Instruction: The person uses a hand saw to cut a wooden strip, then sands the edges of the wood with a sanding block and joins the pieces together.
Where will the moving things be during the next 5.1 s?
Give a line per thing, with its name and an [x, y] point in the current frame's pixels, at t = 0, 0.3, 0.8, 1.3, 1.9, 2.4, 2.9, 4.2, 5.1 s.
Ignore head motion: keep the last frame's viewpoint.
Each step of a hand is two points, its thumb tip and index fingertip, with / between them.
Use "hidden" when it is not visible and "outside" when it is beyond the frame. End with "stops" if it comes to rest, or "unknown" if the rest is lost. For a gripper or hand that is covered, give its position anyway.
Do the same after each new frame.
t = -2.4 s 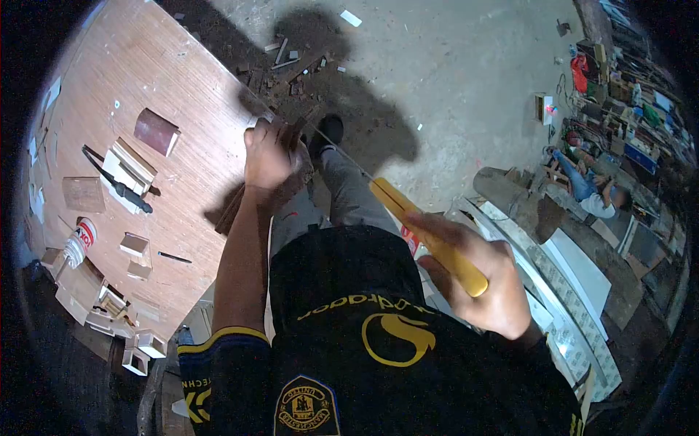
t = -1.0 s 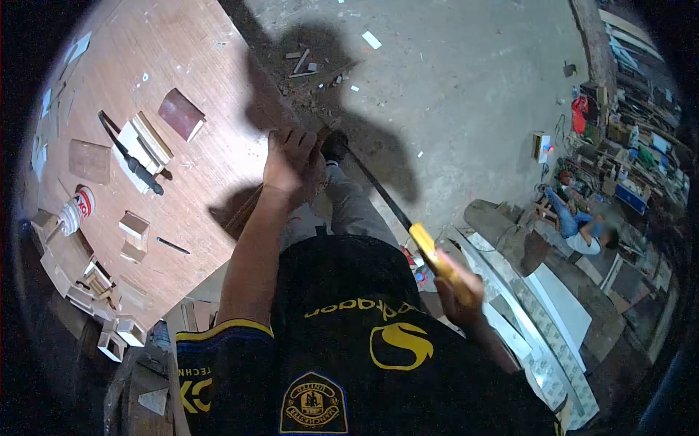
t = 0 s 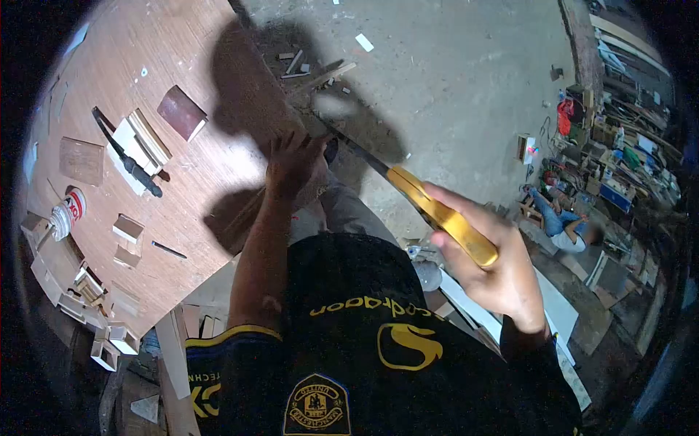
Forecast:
hand saw with yellow handle: [399, 180] [371, 162] [357, 155] [369, 157] [390, 172] [466, 168] [481, 200] [180, 300] [178, 345]
long wooden strip: [262, 196] [268, 188] [272, 189] [273, 188] [271, 190] [268, 191] [268, 210] [198, 382] outside
left hand: [322, 150]/[329, 133] [319, 149]/[318, 138] [322, 156]/[322, 145] [319, 155]/[320, 146] [318, 155]/[319, 145] [323, 156]/[320, 142] [313, 165]/[304, 154] [173, 385]/[175, 361] outside/[222, 435]
right hand: [440, 242]/[432, 195] [404, 208]/[397, 169] [386, 195]/[380, 154] [401, 201]/[393, 160] [427, 216]/[421, 174] [477, 206]/[480, 178] [470, 234]/[476, 202] [268, 195]/[247, 178] [176, 141]/[178, 99]

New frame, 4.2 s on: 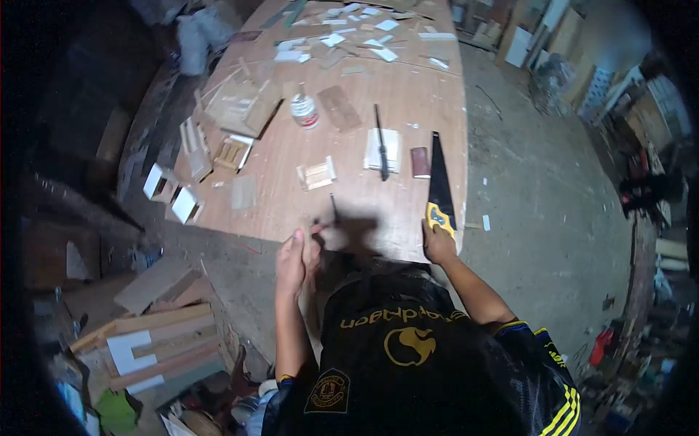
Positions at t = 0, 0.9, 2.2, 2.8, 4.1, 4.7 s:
hand saw with yellow handle: [440, 191] [440, 169] stops
long wooden strip: [307, 256] [310, 328] [343, 259] [263, 355] [243, 292] [288, 264]
sanding block with maroon sandpaper: [421, 162] [413, 159] [346, 186] [273, 228] [285, 215] [289, 207]
left hand: [297, 229]/[319, 227] [259, 313]/[293, 285] [330, 273]/[354, 280] [286, 297]/[277, 291] [298, 260]/[283, 245] [307, 275]/[297, 265]
right hand: [428, 237]/[425, 220] [410, 170]/[424, 156] [368, 208]/[350, 176] [305, 259]/[294, 219] [309, 219]/[278, 197] [311, 218]/[287, 171]

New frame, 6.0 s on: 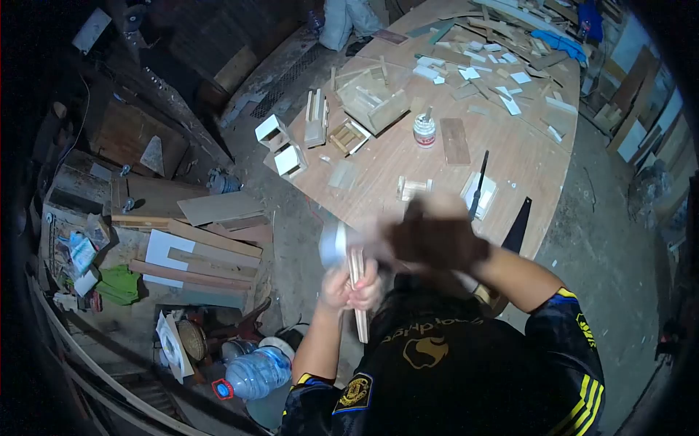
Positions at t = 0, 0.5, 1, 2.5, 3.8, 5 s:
long wooden strip: [358, 292] [369, 272] [362, 269] [351, 287] [392, 257] [368, 292]
sanding block with maroon sandpaper: [366, 242] [391, 199] [387, 203] [490, 237] [507, 221] [494, 205]
left hand: [346, 264]/[368, 290] [363, 276]/[367, 289] [355, 277]/[358, 279] [348, 269]/[359, 289] [367, 249]/[396, 232] [342, 275]/[363, 269]
right hand: [390, 248]/[375, 218] [402, 211]/[394, 186] [404, 232]/[390, 206] [492, 239]/[495, 233] [424, 297]/[414, 292] [488, 208]/[496, 189]

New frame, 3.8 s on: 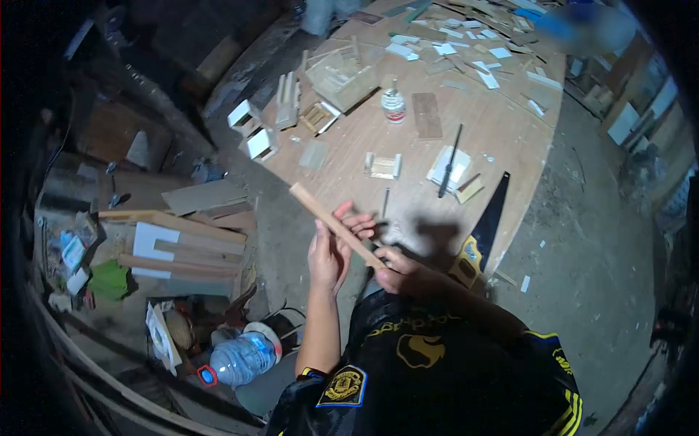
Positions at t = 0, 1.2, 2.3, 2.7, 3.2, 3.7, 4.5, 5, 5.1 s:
long wooden strip: [341, 230] [317, 267] [342, 248] [350, 240] [337, 245] [346, 256] [339, 249] [338, 243] [338, 240]
sanding block with maroon sandpaper: [470, 190] [455, 173] [316, 205] [342, 165] [348, 137] [311, 216] [328, 243] [323, 190] [315, 184]
left hand: [310, 221]/[343, 204] [291, 250]/[311, 243] [333, 282]/[356, 290] [338, 283]/[354, 290] [327, 281]/[349, 293] [327, 291]/[350, 306] [330, 283]/[353, 284] [335, 283]/[352, 281] [337, 283]/[353, 281]
right hand: [378, 273]/[370, 267] [452, 178]/[461, 158] [336, 221]/[327, 192] [349, 219]/[359, 186] [369, 168]/[362, 139] [349, 204]/[331, 182] [339, 249]/[328, 221] [326, 240]/[319, 208] [322, 215]/[318, 186]

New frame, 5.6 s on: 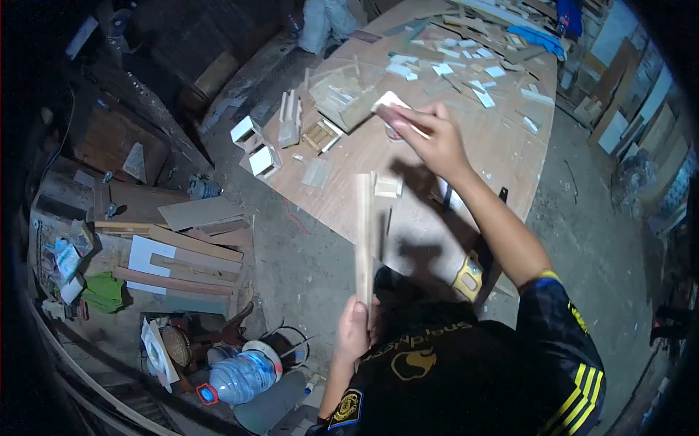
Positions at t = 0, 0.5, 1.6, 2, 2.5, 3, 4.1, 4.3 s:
long wooden strip: [365, 253] [357, 260] [357, 266] [357, 270] [314, 279] [380, 264] [325, 184] [354, 188]
sanding block with maroon sandpaper: [395, 112] [369, 177] [367, 183] [350, 256] [372, 209] [399, 182] [350, 193] [367, 129]
left hand: [356, 305]/[369, 299] [344, 295]/[365, 300] [354, 292]/[365, 314] [353, 295]/[364, 316] [321, 264]/[333, 242] [390, 242]/[368, 209] [315, 243]/[340, 246] [329, 245]/[348, 255]
right hand: [394, 133]/[395, 114] [366, 237]/[360, 211] [360, 233]/[353, 210] [352, 251]/[340, 231] [381, 220]/[386, 187] [410, 178]/[401, 176] [354, 218]/[355, 179] [348, 187]/[351, 154]

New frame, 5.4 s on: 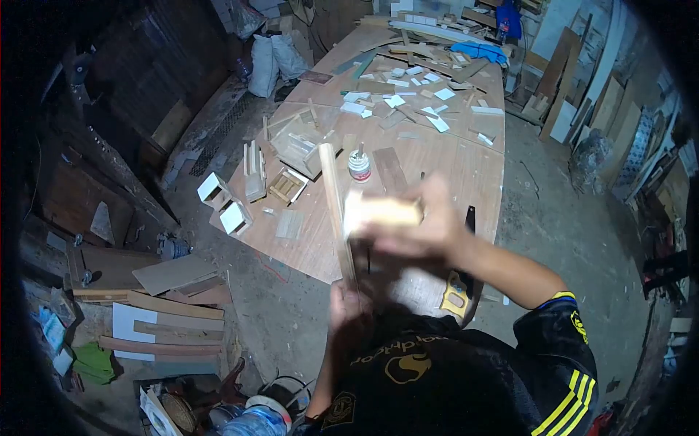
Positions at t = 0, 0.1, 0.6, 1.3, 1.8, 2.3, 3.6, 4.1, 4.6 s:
long wooden strip: [339, 223] [355, 214] [360, 215] [345, 216] [357, 218] [369, 236] [306, 258] [357, 253] [399, 254]
sanding block with maroon sandpaper: [382, 215] [368, 248] [366, 223] [414, 151] [356, 259] [441, 100] [415, 247] [411, 264] hidden
left hand: [349, 284]/[362, 284] [352, 285]/[361, 285] [360, 293]/[370, 288] [353, 283]/[363, 285] [355, 292]/[368, 291] [355, 296]/[371, 307] [321, 298]/[334, 300] [343, 309]/[347, 311] [336, 292]/[340, 277]
right hand: [384, 238]/[375, 216] [370, 267]/[362, 243] [367, 252]/[355, 230] [408, 184]/[403, 157] [369, 250]/[371, 232] [439, 118]/[442, 94] [413, 253]/[416, 235] [374, 253]/[366, 245] [429, 231]/[421, 235]

